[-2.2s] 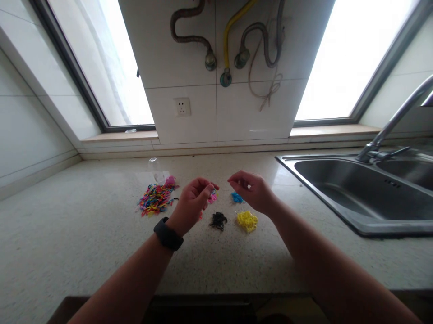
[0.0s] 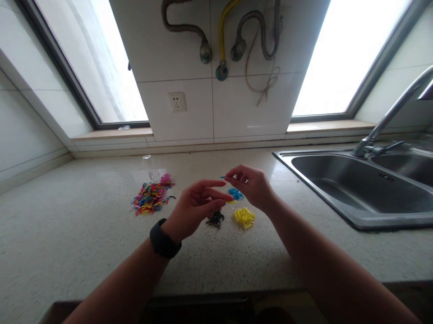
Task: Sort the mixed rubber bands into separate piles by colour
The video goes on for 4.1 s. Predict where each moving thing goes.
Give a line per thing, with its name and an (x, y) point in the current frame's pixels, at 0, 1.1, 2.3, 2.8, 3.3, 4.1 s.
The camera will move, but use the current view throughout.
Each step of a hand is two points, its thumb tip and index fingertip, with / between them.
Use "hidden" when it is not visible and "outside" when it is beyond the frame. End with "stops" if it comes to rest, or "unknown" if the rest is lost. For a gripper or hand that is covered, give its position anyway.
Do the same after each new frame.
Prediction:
blue rubber band: (223, 177) (224, 180) (243, 174) (235, 186) hidden hidden
yellow rubber band: (233, 201) (244, 214) hidden hidden hidden hidden
left hand: (225, 203)/(225, 186) (236, 218)/(242, 215) (195, 184)/(198, 182) (193, 183)/(196, 182) (193, 183)/(196, 181) (165, 170)/(171, 172)
right hand: (225, 179)/(227, 178) (226, 180)/(227, 180) (241, 173)/(236, 169) (237, 184)/(237, 184) (239, 187)/(235, 187) (239, 179)/(240, 185)

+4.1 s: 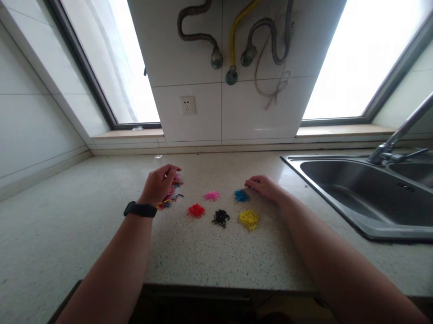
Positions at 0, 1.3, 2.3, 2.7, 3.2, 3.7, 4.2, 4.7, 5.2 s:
red rubber band: hidden hidden hidden hidden (194, 180) (213, 187) (215, 186) (212, 183) (211, 183)
left hand: (176, 169)/(181, 171) (174, 189)/(170, 190) (173, 180)/(172, 184) (173, 179)/(172, 182) (195, 180)/(193, 183) (215, 187)/(211, 188) (218, 187)/(214, 188) (213, 183)/(210, 184) (211, 184)/(210, 183)
right hand: (246, 181)/(246, 187) (246, 182)/(246, 187) (245, 183)/(246, 187) (245, 183)/(246, 188) (244, 183)/(244, 187) (225, 187)/(224, 190) (214, 197)/(219, 197) (220, 190)/(222, 191) (221, 187)/(220, 189)

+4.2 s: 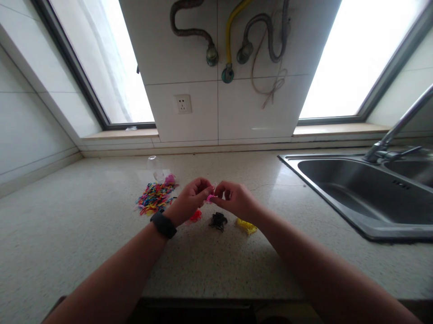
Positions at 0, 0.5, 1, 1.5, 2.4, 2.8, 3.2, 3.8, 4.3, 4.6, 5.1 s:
pink rubber band: (213, 191) (214, 188) (216, 187) (220, 183) (216, 188) (217, 194) (215, 198) hidden hidden hidden hidden
left hand: (214, 189)/(210, 190) (209, 185)/(206, 186) (207, 186)/(206, 185) (204, 187)/(203, 184) (205, 186)/(204, 185) (206, 185)/(204, 184) stops
right hand: (210, 199)/(216, 199) (217, 192)/(219, 193) (218, 189)/(217, 191) (221, 186)/(218, 189) (218, 190)/(217, 190) (219, 194)/(219, 194) (218, 200)/(218, 198) (218, 202)/(219, 200) (217, 200)/(219, 199) (222, 193)/(224, 195) (222, 191)/(225, 194)

